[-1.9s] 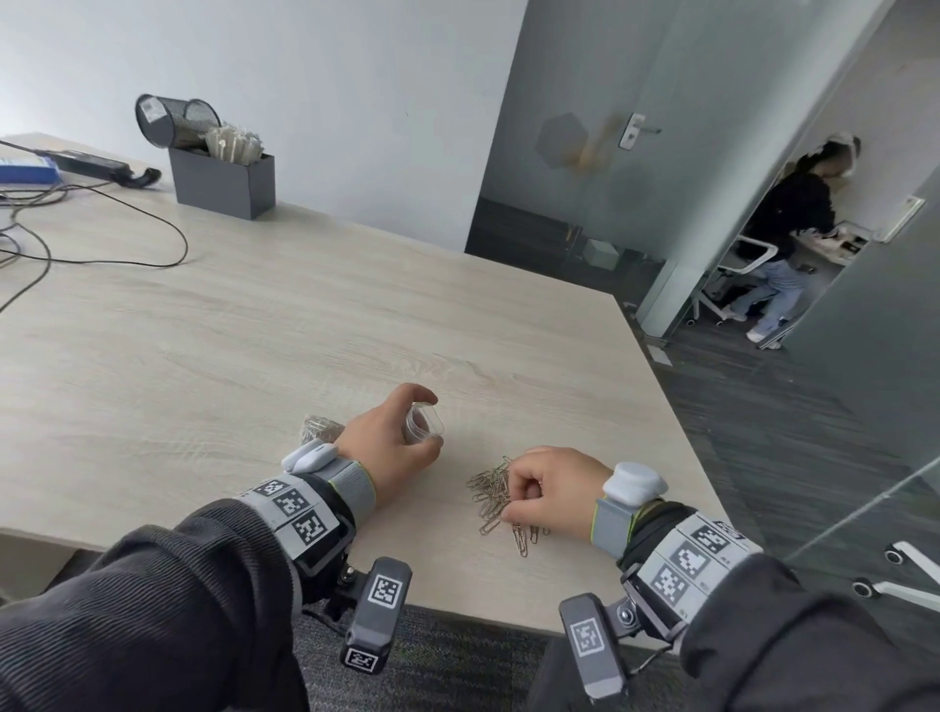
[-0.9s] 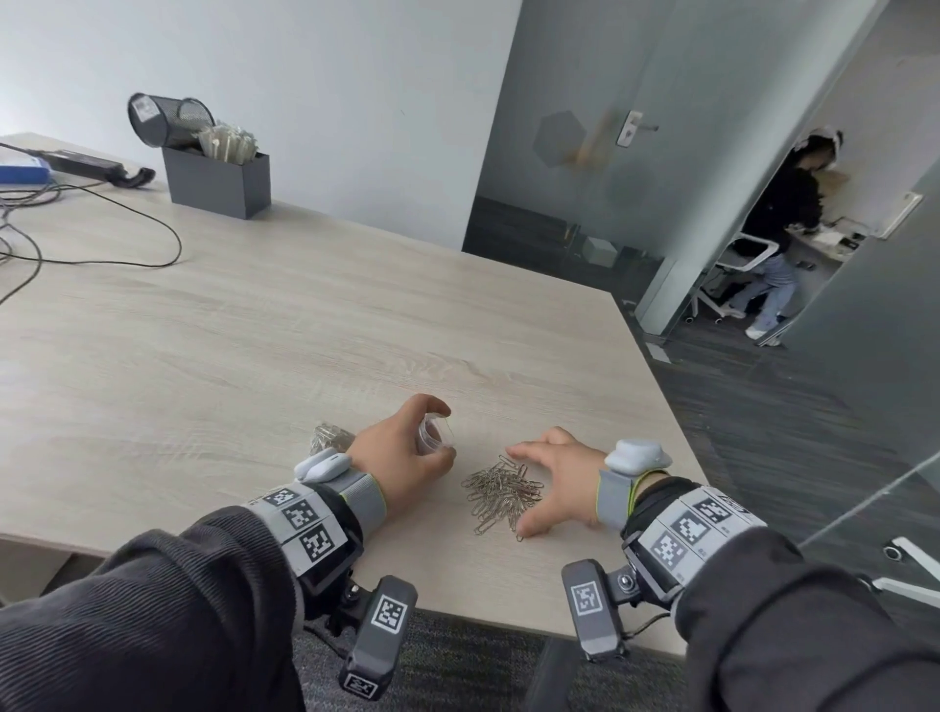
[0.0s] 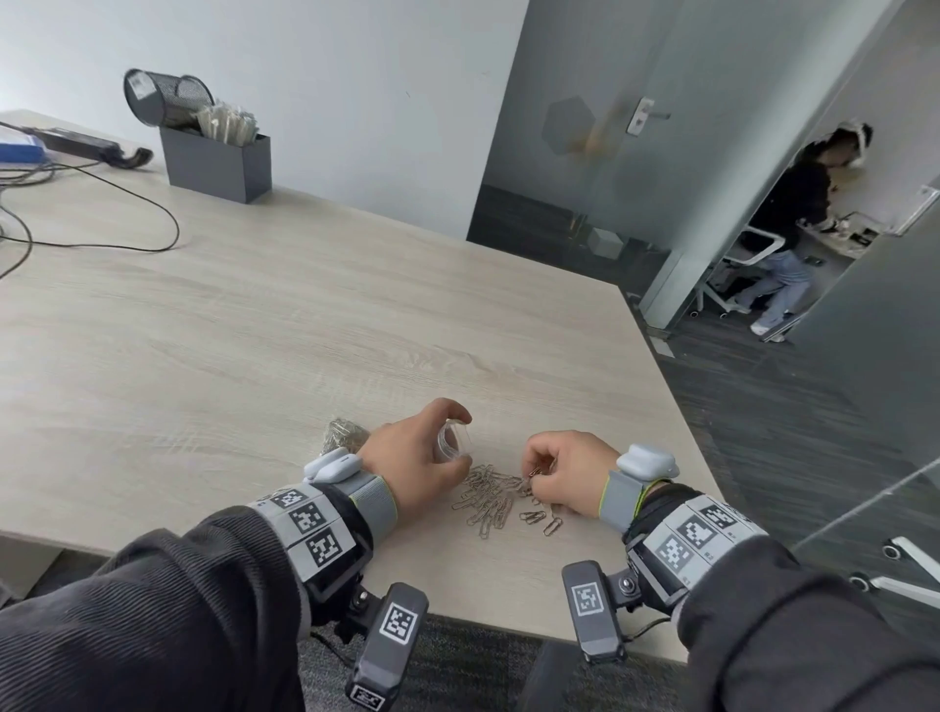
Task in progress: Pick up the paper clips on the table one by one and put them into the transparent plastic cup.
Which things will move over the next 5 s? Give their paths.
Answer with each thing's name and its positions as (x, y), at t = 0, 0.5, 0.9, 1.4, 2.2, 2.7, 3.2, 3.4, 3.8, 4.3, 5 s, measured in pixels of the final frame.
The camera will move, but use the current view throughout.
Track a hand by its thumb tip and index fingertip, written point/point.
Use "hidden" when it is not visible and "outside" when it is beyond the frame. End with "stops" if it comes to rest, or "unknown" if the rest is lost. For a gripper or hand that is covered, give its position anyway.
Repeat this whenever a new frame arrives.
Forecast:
small transparent plastic bag: (448, 440) (450, 442) (450, 435) (449, 435) (449, 435) (452, 438) (442, 436) (444, 434) (442, 428) (433, 421) (435, 423)
bunch of metal paper clips: (499, 498) (504, 497) (503, 499) (487, 501) (507, 503) (512, 503) (504, 506) (504, 506) (486, 511) (498, 521) (506, 519)
left hand: (467, 457)/(468, 421) (469, 465)/(468, 415) (472, 461)/(466, 408) (469, 459)/(466, 406) (470, 459)/(466, 411) (472, 464)/(469, 411) (464, 459)/(459, 392) (467, 456)/(462, 394) (464, 450)/(457, 389) (453, 438)/(448, 386) (455, 438)/(451, 386)
right hand: (539, 482)/(524, 479) (501, 436)/(488, 429) (476, 425)/(466, 413) (501, 527)/(459, 479) (504, 494)/(489, 492) (505, 449)/(495, 446) (450, 434)/(440, 424) (459, 423)/(449, 418) (476, 528)/(456, 465) (474, 489)/(452, 484) (506, 482)/(486, 475)

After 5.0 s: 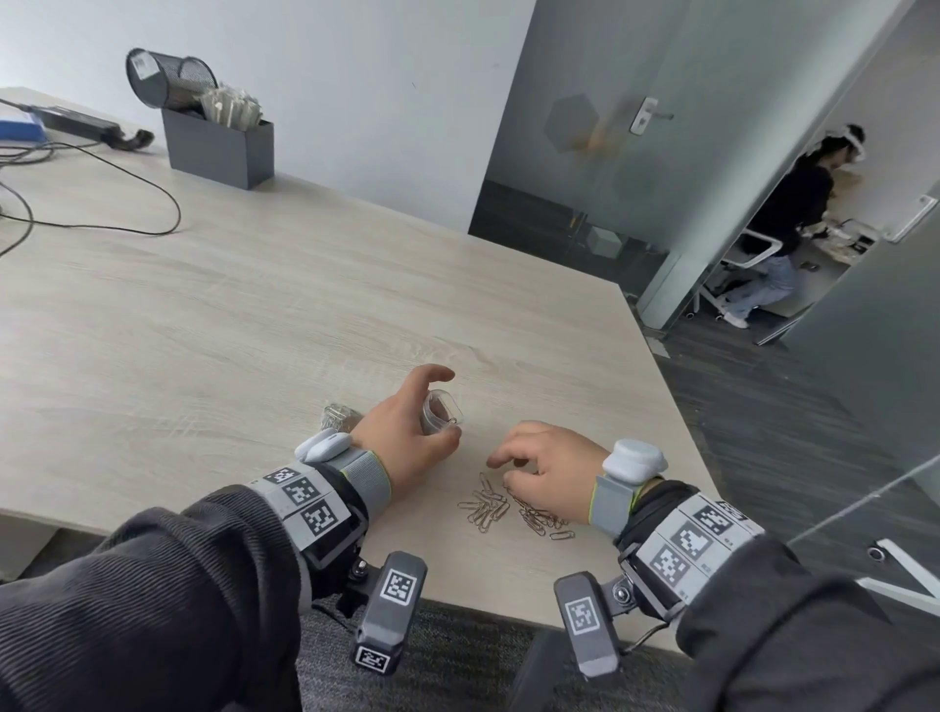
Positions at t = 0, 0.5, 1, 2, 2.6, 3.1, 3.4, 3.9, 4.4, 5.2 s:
small transparent plastic bag: (438, 413) (440, 414) (442, 415) (447, 425) (445, 423) (451, 420) (473, 428) (474, 429) stops
bunch of metal paper clips: (507, 509) (494, 506) (488, 509) (527, 505) (517, 517) (538, 503) (540, 504) (522, 493) (523, 482) (524, 493)
left hand: (458, 428)/(454, 377) (457, 430)/(455, 380) (459, 431)/(457, 383) (469, 449)/(472, 389) (463, 444)/(465, 390) (468, 441)/(469, 392) (487, 446)/(489, 398) (491, 450)/(492, 402) stops
right hand: (507, 473)/(487, 466) (491, 533)/(465, 492) (481, 507)/(476, 508) (469, 429)/(473, 430) (493, 500)/(489, 503) (550, 513)/(556, 461) (564, 532)/(561, 480) (532, 515)/(528, 466) (503, 509)/(514, 456) (537, 481)/(524, 479)

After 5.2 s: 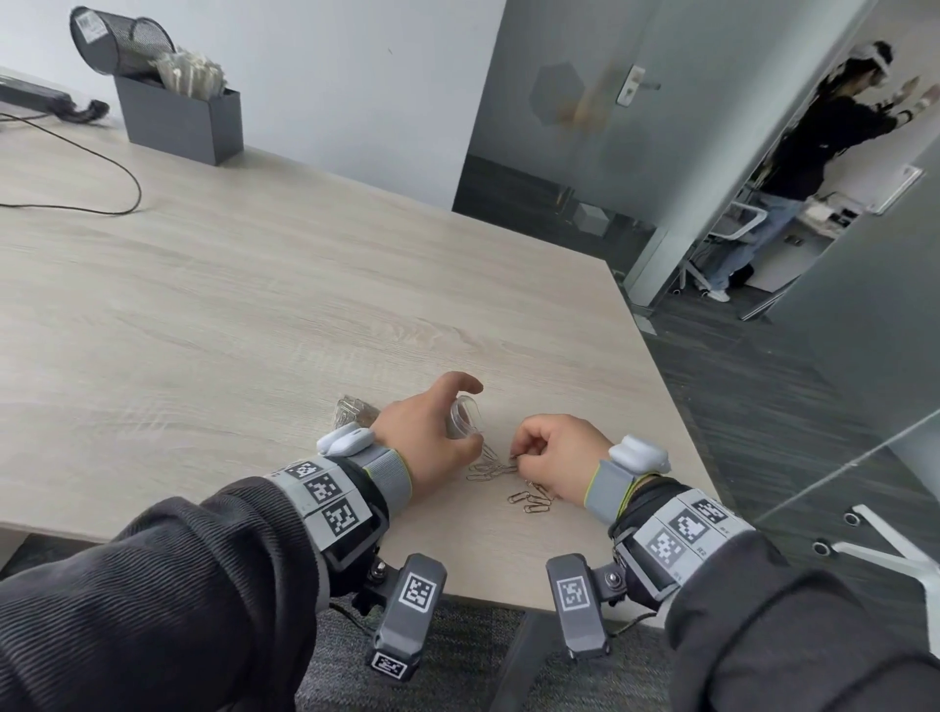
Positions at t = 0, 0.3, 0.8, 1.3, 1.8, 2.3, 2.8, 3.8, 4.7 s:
right hand: (524, 464)/(511, 462) (520, 443)/(513, 441) (469, 408)/(467, 402) (561, 453)/(517, 448) (533, 518)/(521, 453) (528, 475)/(523, 466) (528, 455)/(523, 453) (533, 483)/(540, 479) (527, 478)/(523, 476)

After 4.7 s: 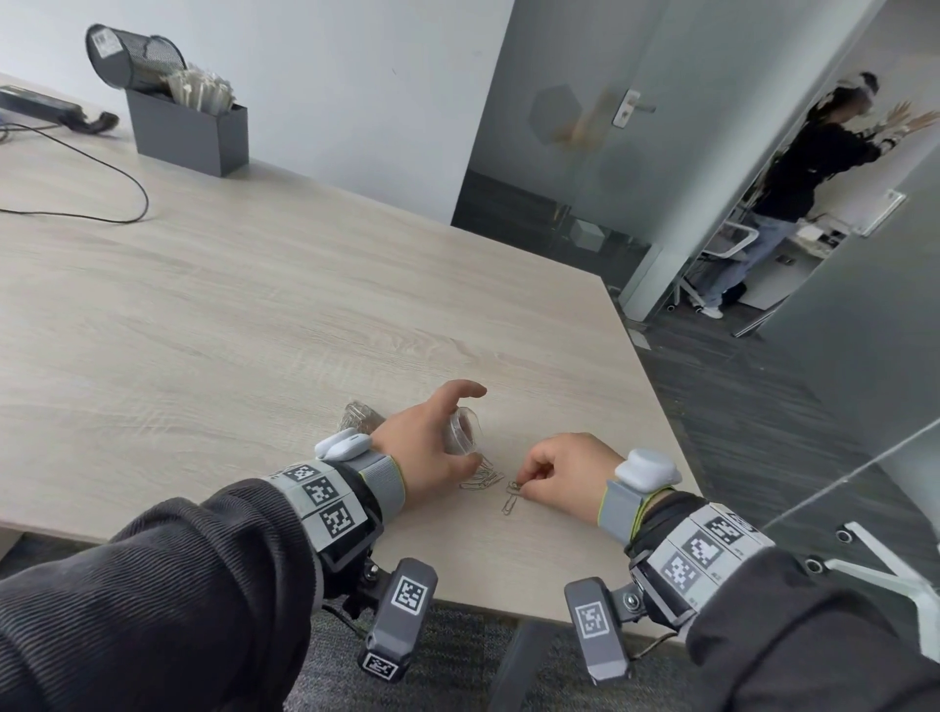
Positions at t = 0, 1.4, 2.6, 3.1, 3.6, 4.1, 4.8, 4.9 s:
small transparent plastic bag: (461, 432) (462, 433) (445, 413) (450, 419) (453, 428) stops
bunch of metal paper clips: (507, 486) (495, 484) (474, 470) (488, 479) (494, 483) (496, 485) (491, 492) (491, 495)
left hand: (479, 457)/(483, 392) (480, 459)/(486, 397) (458, 432)/(460, 379) (463, 442)/(469, 386) (474, 455)/(481, 390) stops
right hand: (521, 487)/(517, 486) (521, 507)/(521, 507) (467, 481)/(467, 461) (488, 478)/(489, 476) (462, 427)/(458, 421) (507, 494)/(485, 466) (500, 496)/(495, 495) (501, 499)/(499, 498)

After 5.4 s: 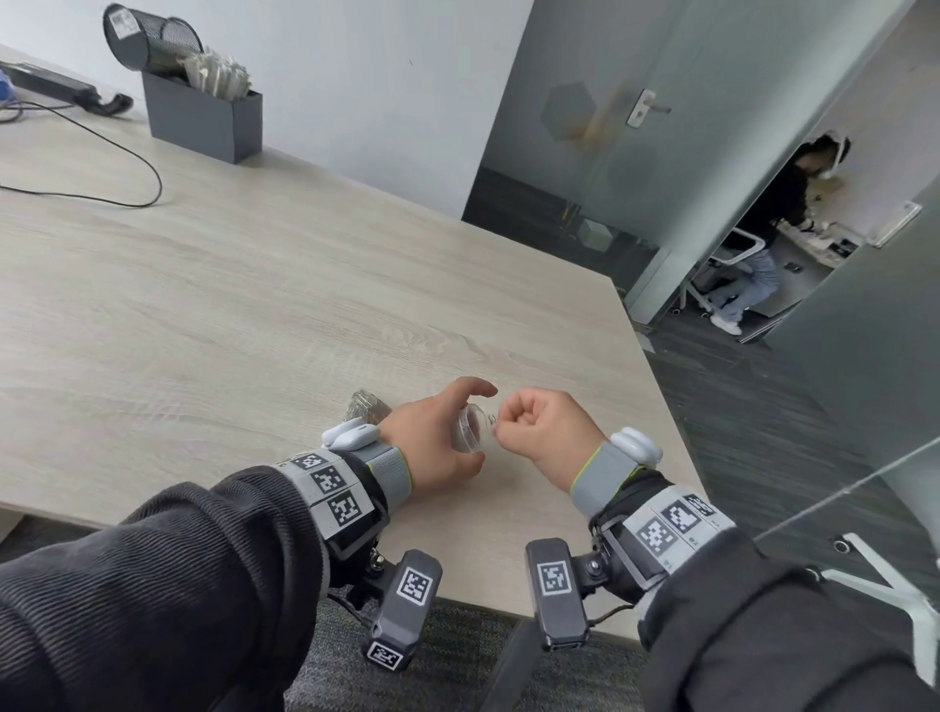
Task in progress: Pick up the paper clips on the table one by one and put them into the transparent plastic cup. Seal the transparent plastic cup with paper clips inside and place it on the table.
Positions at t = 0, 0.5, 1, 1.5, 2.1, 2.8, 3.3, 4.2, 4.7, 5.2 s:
small transparent plastic bag: (470, 429) (467, 432) (484, 416) (478, 424) (469, 451) (470, 453) (469, 454) (481, 444) (476, 448) (486, 421)
bunch of metal paper clips: (492, 423) (488, 432) (483, 443) (477, 456) (466, 483) (465, 485) (465, 485) (474, 487) stops
left hand: (486, 458)/(495, 392) (482, 460)/(496, 386) (486, 424)/(471, 410) (489, 359)/(492, 365) (507, 387)/(506, 388) (522, 390)/(516, 392) (508, 388)/(506, 395) (482, 376)/(470, 382) (471, 434)/(458, 448) (464, 409)/(472, 409)
right hand: (495, 432)/(506, 432) (497, 443)/(464, 428) (510, 429)/(495, 418) (520, 380)/(528, 367) (523, 395)/(528, 395) (526, 399)/(523, 400) (530, 402)/(530, 405) (544, 403)/(545, 405) (497, 472)/(492, 441) (500, 434)/(489, 423)

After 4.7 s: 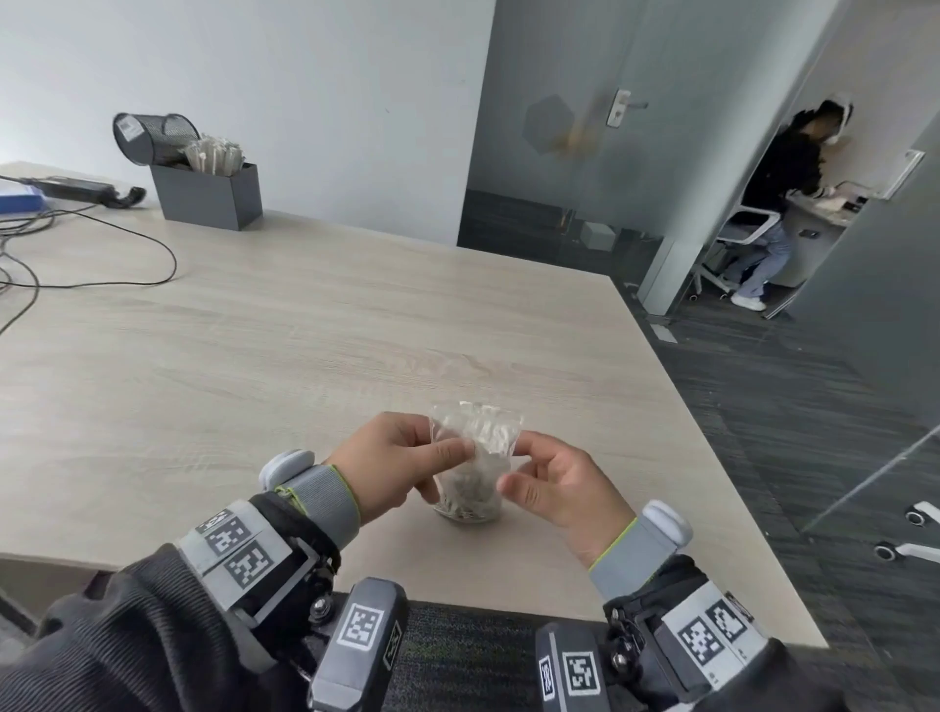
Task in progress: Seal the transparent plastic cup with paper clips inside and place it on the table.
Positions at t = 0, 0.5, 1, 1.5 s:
small transparent plastic bag: (474, 458) (485, 431) (488, 467) (488, 471)
left hand: (470, 445)/(459, 461) (463, 423)/(470, 422) (473, 454)/(464, 413) (488, 477)/(490, 424)
right hand: (493, 477)/(491, 450) (501, 442)/(489, 434) (497, 478)/(507, 424) (496, 490)/(490, 433)

